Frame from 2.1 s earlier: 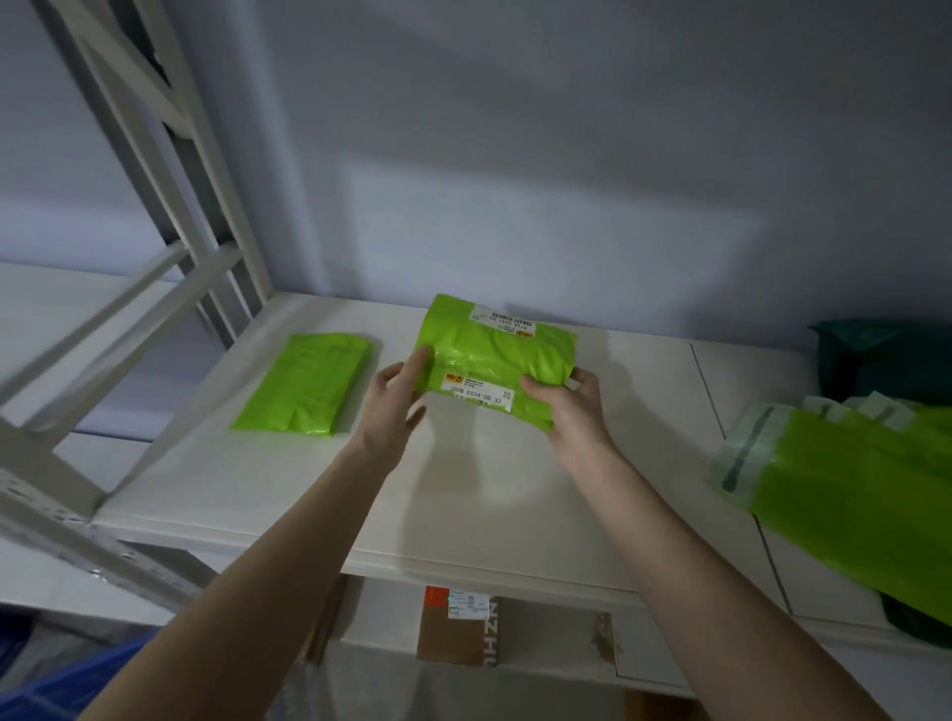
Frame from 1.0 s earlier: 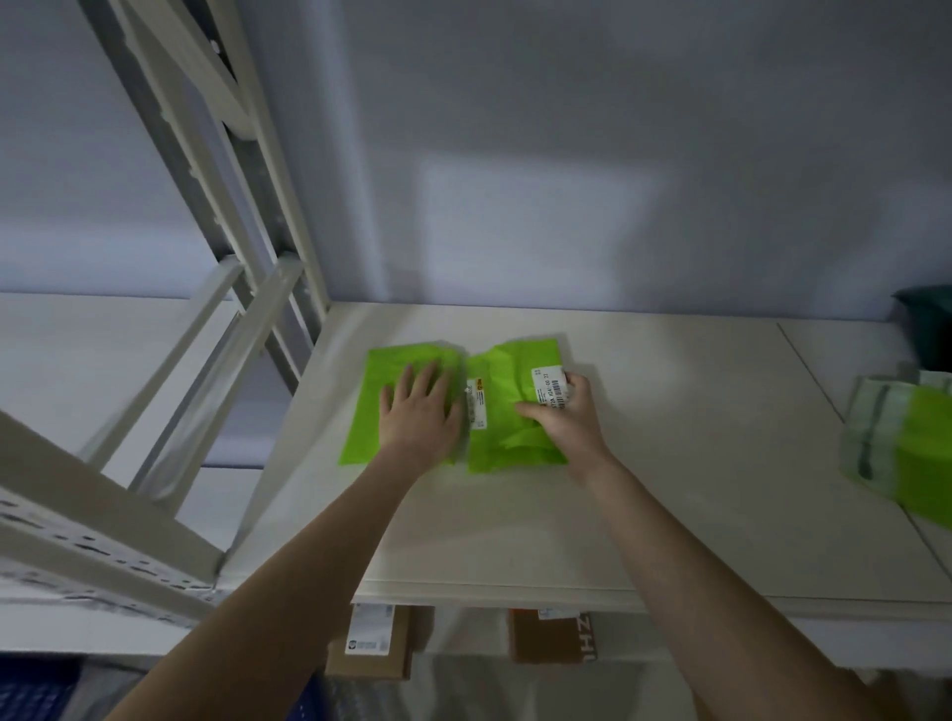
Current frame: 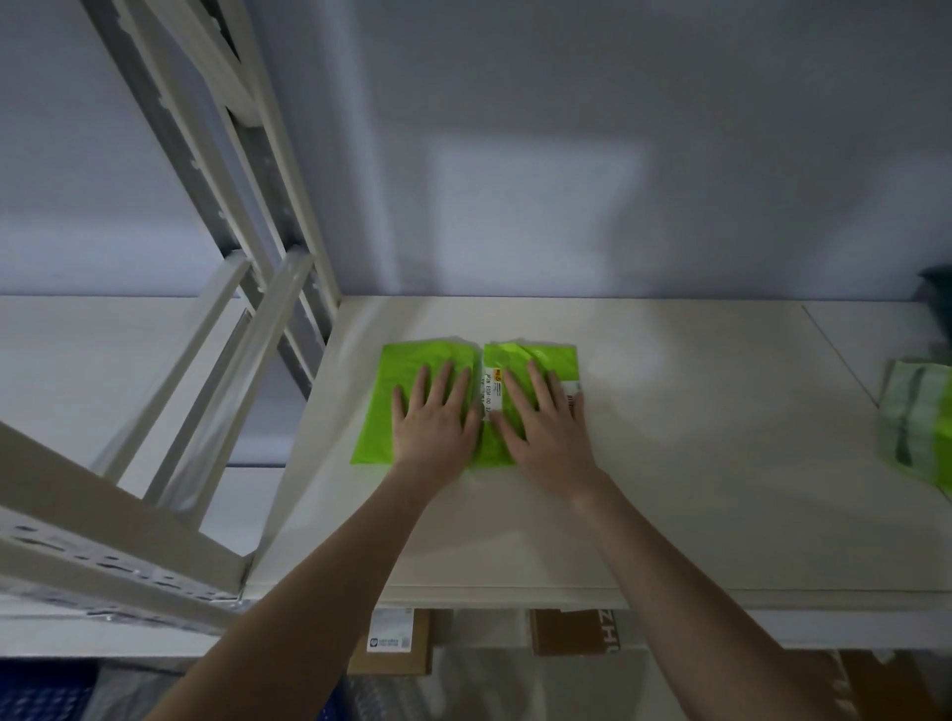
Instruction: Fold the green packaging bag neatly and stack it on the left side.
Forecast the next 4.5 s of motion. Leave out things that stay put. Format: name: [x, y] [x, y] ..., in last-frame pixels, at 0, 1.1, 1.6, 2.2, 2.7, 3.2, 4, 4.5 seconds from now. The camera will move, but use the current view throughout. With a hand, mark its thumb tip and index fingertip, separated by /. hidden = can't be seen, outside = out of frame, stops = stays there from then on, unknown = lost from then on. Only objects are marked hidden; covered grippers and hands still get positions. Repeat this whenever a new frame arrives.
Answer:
plain green mailer bag: [925, 424] [925, 424] [925, 424] [925, 424] [951, 465] outside [947, 437] [883, 462]
left hand: [476, 399]/[464, 360] [551, 360]/[521, 301] [820, 333]/[794, 267] [936, 422]/[895, 370] [893, 420]/[883, 383] [902, 356]/[838, 340] outside outside/[942, 365]
right hand: [491, 411]/[505, 369] [583, 360]/[603, 303] [883, 332]/[906, 275] outside outside outside outside outside

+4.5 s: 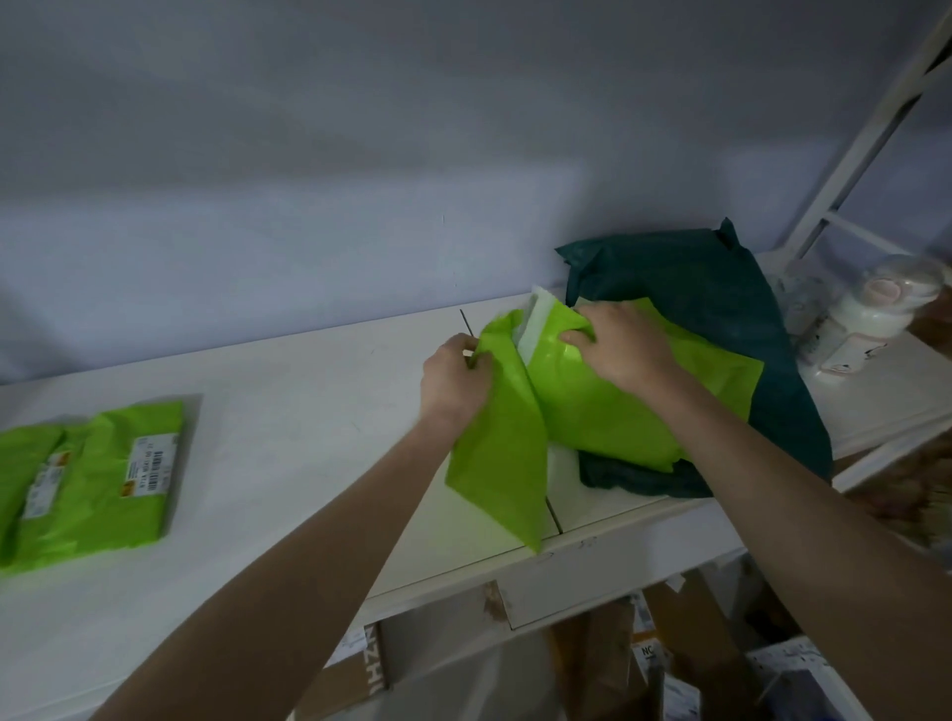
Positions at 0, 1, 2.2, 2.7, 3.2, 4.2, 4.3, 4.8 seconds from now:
plain green mailer bag: [503, 439] [421, 328] [323, 441] [311, 436] [313, 449] stops
plain green mailer bag: [613, 387] [594, 393] stops
left hand: [483, 353]/[481, 349] [404, 274]/[425, 279] [280, 433]/[261, 435] [325, 464]/[331, 451] [318, 472]/[323, 428] [310, 397]/[310, 370] [327, 408]/[324, 373] [338, 418]/[316, 381]
right hand: [559, 327]/[578, 329] [417, 278]/[414, 307] [365, 412]/[397, 378] [335, 467]/[347, 454] [327, 470]/[332, 427] [350, 395]/[344, 363] [341, 401]/[332, 369] [346, 414]/[360, 371]

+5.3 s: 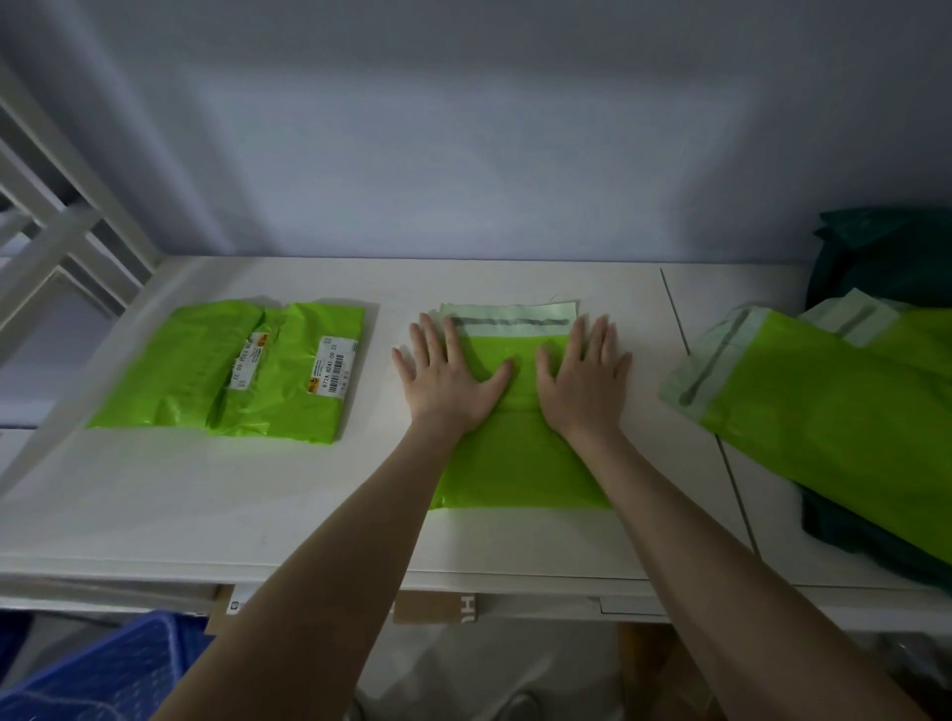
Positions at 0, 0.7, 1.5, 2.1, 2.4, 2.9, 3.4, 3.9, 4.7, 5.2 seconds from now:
plain green mailer bag: [516, 406] [517, 412] [529, 424] [518, 432] [515, 437] [514, 429] [517, 423] [514, 422] [508, 408] [507, 407]
left hand: [508, 357]/[443, 312] [450, 389]/[440, 366] [455, 383]/[458, 361] [434, 374]/[408, 378] [436, 392]/[431, 410] [438, 386]/[424, 398] [441, 391]/[425, 401] [443, 397]/[436, 374] [496, 390]/[499, 355] [500, 393]/[469, 348]
right hand: [542, 349]/[583, 316] [576, 404]/[598, 365] [607, 340]/[585, 357] [570, 395]/[584, 365] [563, 384]/[581, 370] [576, 392]/[592, 372] [574, 397]/[590, 373] [582, 408]/[577, 382] [505, 389]/[502, 366] [507, 393]/[523, 360]

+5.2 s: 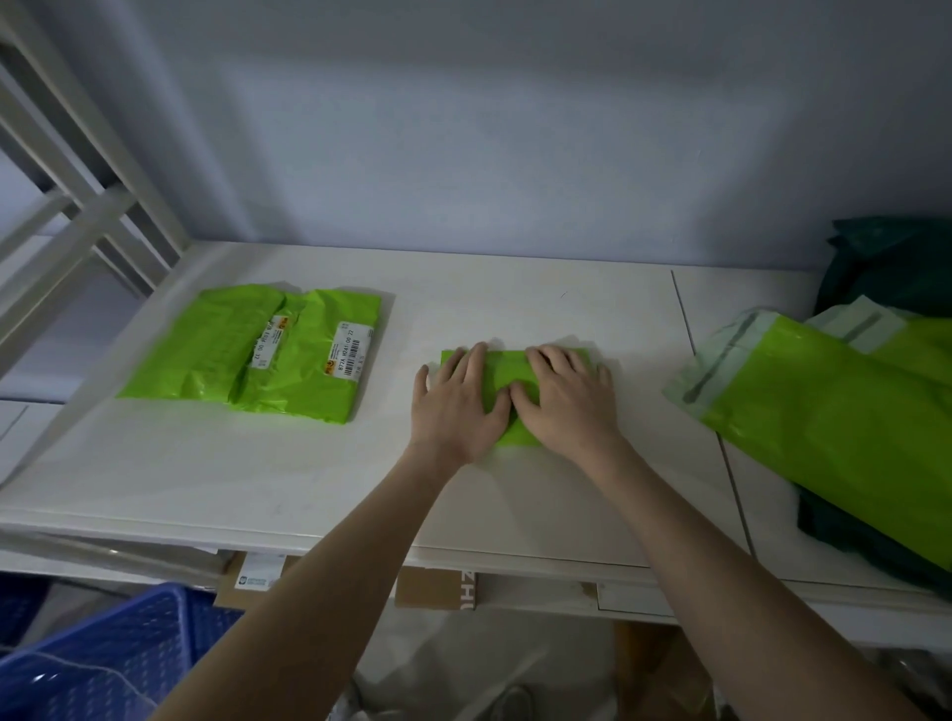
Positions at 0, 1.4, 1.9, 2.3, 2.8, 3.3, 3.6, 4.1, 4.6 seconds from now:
plain green mailer bag: [513, 392] [518, 399] [519, 399] [520, 397] [520, 396] [520, 393] [519, 393] [525, 408] [508, 416]
left hand: [508, 382]/[479, 338] [428, 437]/[443, 394] [443, 467]/[456, 413] [454, 457]/[465, 406] [481, 452]/[479, 417] [517, 445]/[514, 415] [511, 448]/[517, 412] [506, 451]/[503, 420] [456, 417]/[471, 370]
right hand: [515, 383]/[531, 353] [472, 439]/[487, 410] [456, 468]/[474, 445] [461, 455]/[480, 429] [520, 457]/[541, 424] [545, 465]/[560, 422] [547, 459]/[573, 426] [569, 445]/[595, 452] [542, 420]/[571, 392]

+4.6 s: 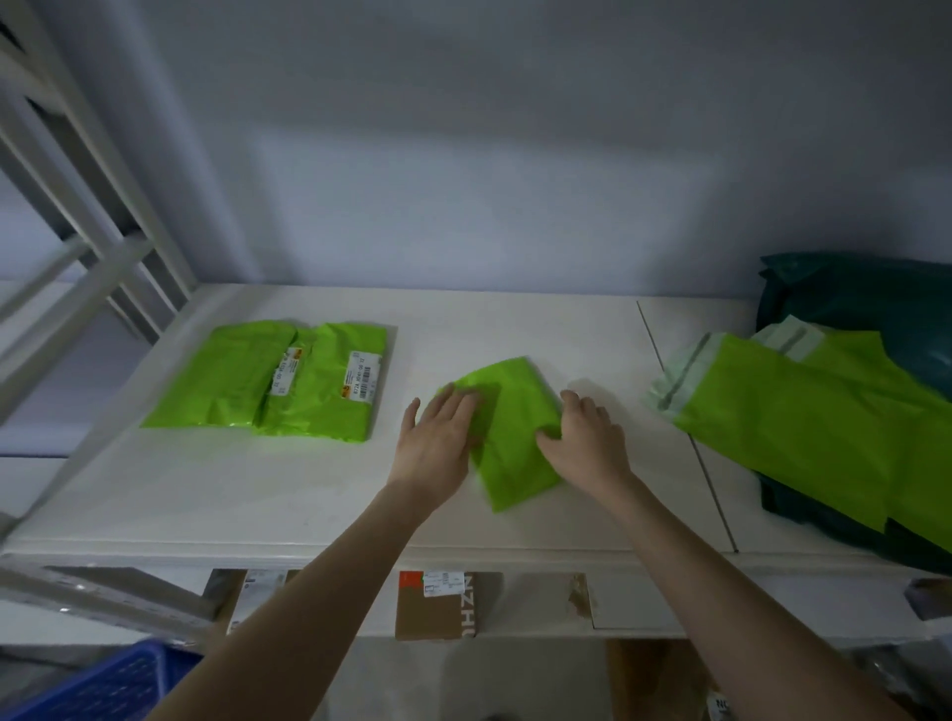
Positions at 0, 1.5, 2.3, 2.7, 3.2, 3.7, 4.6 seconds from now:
plain green mailer bag: [510, 430] [243, 351] [211, 367] [227, 367] stops
left hand: [466, 431]/[477, 388] [179, 342]/[196, 320] [198, 346]/[205, 312] [217, 364]/[227, 329] [221, 360]/[237, 331] [240, 336]/[239, 286] [670, 344]/[666, 290]
right hand: [542, 430]/[564, 405] [262, 353]/[294, 331] [217, 355]/[240, 319] [225, 366]/[247, 331] [228, 366]/[254, 331] [267, 346]/[288, 296] [745, 354]/[773, 304]

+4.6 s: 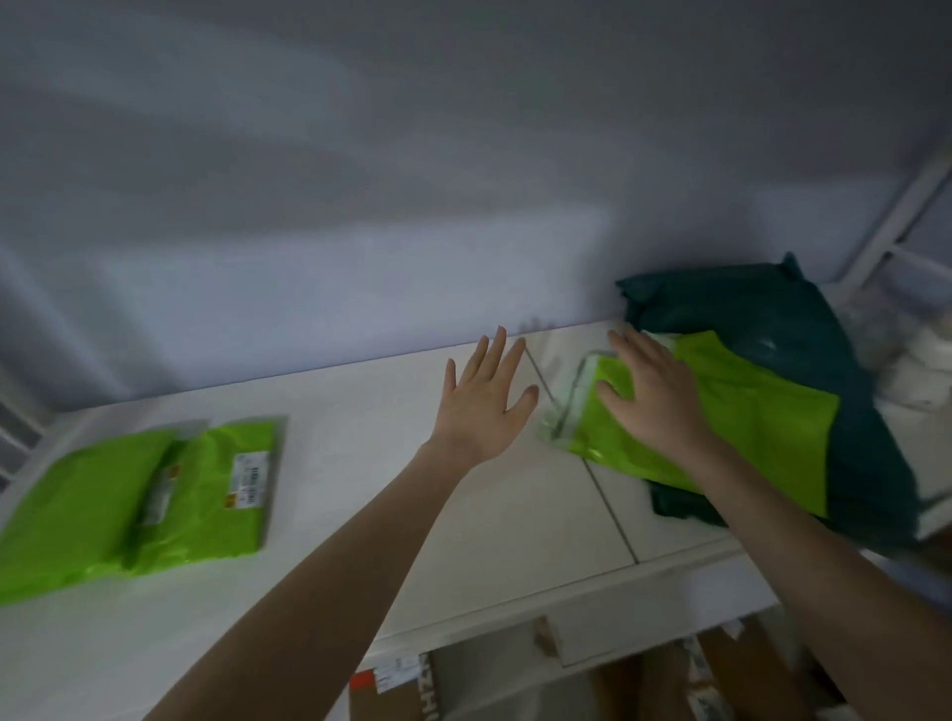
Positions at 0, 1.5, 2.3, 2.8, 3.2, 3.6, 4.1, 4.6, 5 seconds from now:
plain green mailer bag: [654, 424] [533, 353] [417, 450] [410, 452] [413, 453] [409, 452] [402, 454] [402, 454] [407, 462]
left hand: [531, 384]/[518, 334] [498, 371]/[493, 388] [363, 460]/[337, 428] [395, 469]/[385, 442] [390, 450]/[391, 450] [396, 446]/[394, 448] [403, 468]/[398, 438] [401, 476]/[393, 438] [400, 475]/[386, 438]
right hand: [597, 378]/[610, 329] [576, 378]/[600, 354] [454, 457]/[469, 434] [398, 462]/[417, 448] [405, 449]/[418, 435] [412, 453]/[422, 428] [405, 461]/[426, 434] [412, 474]/[438, 453] [417, 464]/[441, 436]

